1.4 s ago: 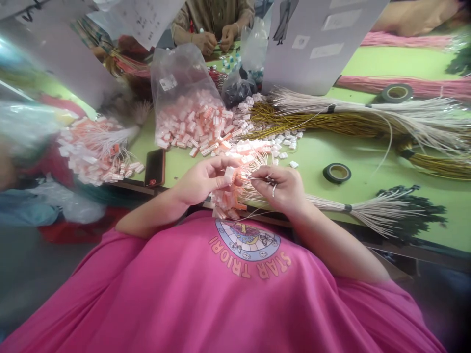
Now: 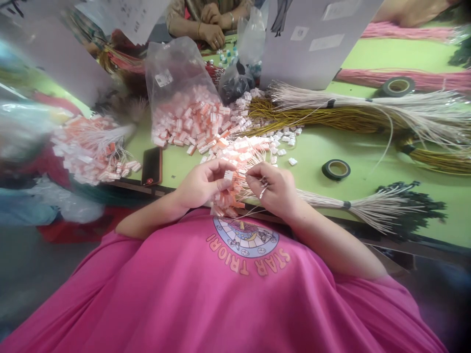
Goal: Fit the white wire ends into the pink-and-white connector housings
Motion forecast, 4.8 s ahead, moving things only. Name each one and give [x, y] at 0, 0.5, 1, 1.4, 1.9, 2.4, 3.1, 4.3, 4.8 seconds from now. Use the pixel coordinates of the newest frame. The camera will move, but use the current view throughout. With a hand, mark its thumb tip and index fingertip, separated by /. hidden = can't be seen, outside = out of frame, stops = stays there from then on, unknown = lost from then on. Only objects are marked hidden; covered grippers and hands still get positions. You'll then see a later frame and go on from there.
left hand: [236, 181]/[235, 170] [235, 183]/[236, 172] [239, 182]/[237, 173] [240, 183]/[238, 173] [241, 182]/[239, 173] [241, 185]/[243, 179] [190, 147]/[190, 144] [237, 183]/[240, 175] [239, 185]/[244, 179]

